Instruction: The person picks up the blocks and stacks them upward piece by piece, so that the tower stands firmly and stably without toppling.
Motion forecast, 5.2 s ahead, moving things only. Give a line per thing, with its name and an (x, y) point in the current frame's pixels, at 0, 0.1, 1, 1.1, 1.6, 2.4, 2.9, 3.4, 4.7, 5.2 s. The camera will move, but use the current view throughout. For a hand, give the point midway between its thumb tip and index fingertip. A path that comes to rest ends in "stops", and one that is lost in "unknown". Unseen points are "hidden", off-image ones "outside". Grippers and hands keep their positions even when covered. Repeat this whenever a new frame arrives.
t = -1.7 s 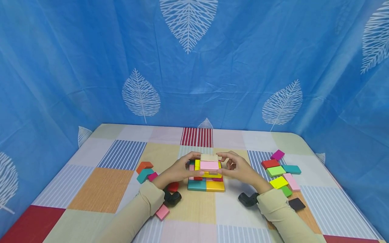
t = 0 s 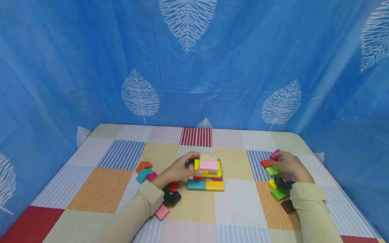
red block: hidden (265, 163) (232, 150) (228, 150) (213, 155) (209, 155) stops
green block: (279, 194) (279, 194) (279, 194) (279, 194) (279, 194) (279, 194) (279, 194) (279, 194) (277, 196) (268, 199)

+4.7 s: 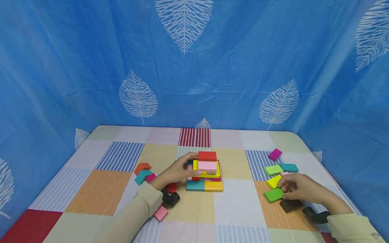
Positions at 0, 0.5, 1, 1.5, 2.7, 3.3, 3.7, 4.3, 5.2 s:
green block: (274, 195) (265, 199) (247, 178) (233, 171) (211, 164) (208, 163) stops
right hand: (284, 194) (270, 201) (253, 181) (239, 174) (219, 166) (216, 166) (214, 166) (232, 166) (283, 182)

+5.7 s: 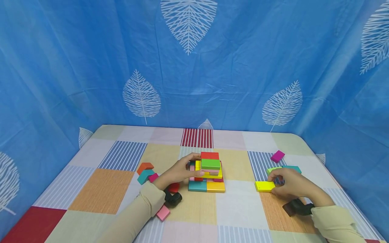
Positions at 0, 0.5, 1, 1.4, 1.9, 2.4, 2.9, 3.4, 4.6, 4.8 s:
yellow block: (265, 186) (252, 174) (241, 165) (234, 156) (219, 152) (211, 153) stops
right hand: (273, 189) (258, 176) (247, 167) (240, 158) (225, 153) (217, 153) (217, 151) (238, 156) (281, 172) (279, 174)

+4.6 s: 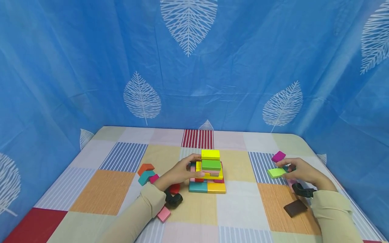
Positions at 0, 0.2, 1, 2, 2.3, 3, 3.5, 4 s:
light lime green block: (277, 173) (276, 173) (253, 167) (221, 163) (216, 162) (211, 162) stops
right hand: (282, 173) (279, 174) (258, 168) (230, 164) (226, 162) (221, 161) (227, 161) (255, 165)

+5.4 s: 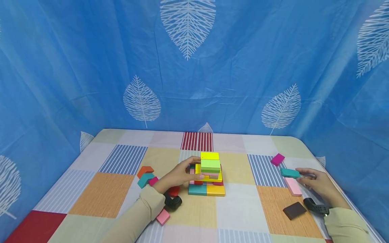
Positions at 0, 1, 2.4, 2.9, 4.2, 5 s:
teal block: (291, 173) (276, 162) (226, 155) (211, 154) stops
right hand: (301, 174) (286, 165) (235, 156) (220, 155) (263, 167) (290, 183)

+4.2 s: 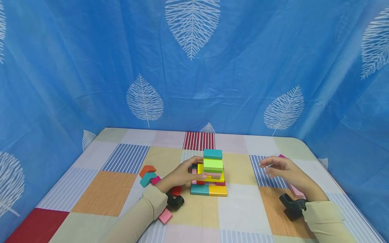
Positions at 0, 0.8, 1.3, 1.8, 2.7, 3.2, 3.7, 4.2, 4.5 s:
light pink block: (297, 192) (292, 188) (280, 181) (269, 168) (241, 164) (228, 161) (218, 162) (215, 161) (214, 161)
left hand: (207, 168) (207, 168) (207, 168) (207, 168) (207, 168) (207, 168) (207, 166) (207, 159) (207, 158)
right hand: (265, 168) (292, 184) (289, 183) (278, 170) (250, 166) (237, 164) (227, 164) stops

